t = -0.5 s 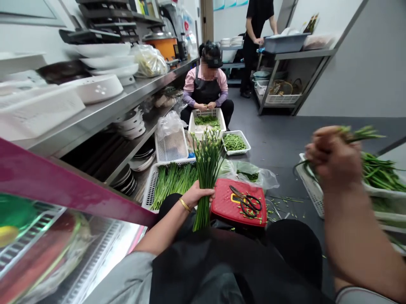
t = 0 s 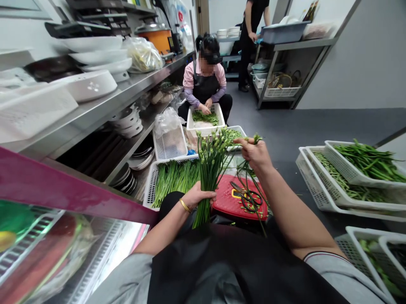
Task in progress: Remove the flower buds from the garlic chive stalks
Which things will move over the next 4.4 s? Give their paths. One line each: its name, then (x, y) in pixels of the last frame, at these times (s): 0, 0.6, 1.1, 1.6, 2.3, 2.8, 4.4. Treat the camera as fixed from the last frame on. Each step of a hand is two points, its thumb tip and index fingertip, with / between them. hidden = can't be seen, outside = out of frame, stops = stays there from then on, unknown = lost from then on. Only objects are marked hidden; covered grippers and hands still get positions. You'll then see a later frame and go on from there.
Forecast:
large bunch of garlic chives: (208, 176) (211, 176) (209, 178) (213, 179) (217, 181) (212, 181) (213, 180)
small bunch of budded garlic chive stalks: (249, 157) (254, 156) (272, 167) (264, 166) (253, 165) (252, 166) hidden
left hand: (218, 194)/(215, 191) (219, 199)/(216, 195) (217, 201)/(215, 198) (221, 202)/(217, 199) (223, 209)/(217, 207) (215, 207)/(225, 192) (217, 207)/(221, 200)
right hand: (235, 135)/(239, 140) (245, 139)/(245, 143) (268, 144)/(265, 152) unknown

